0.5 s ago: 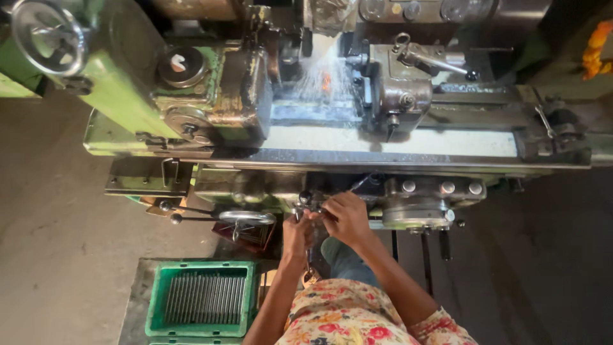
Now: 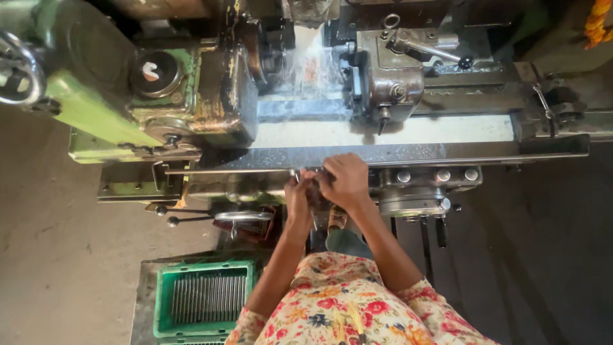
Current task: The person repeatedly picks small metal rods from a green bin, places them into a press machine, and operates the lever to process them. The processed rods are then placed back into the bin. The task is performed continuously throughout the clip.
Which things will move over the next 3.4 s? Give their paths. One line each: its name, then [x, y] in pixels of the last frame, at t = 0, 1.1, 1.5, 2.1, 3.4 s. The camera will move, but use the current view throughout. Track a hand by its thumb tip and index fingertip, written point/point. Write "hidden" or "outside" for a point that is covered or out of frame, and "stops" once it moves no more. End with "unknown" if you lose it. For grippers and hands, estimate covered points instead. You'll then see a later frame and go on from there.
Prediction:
small metal rod with clamp: [309, 203] [315, 164] [296, 168] [292, 141] [317, 75]
left hand: [310, 174]/[311, 177] [310, 126]/[309, 150] [297, 131]/[295, 150] [285, 112]/[288, 124] [301, 48]/[301, 51]
right hand: [317, 170]/[329, 173] [328, 137]/[346, 138] [448, 72]/[448, 85] [447, 78]/[462, 75] [456, 84]/[462, 82]

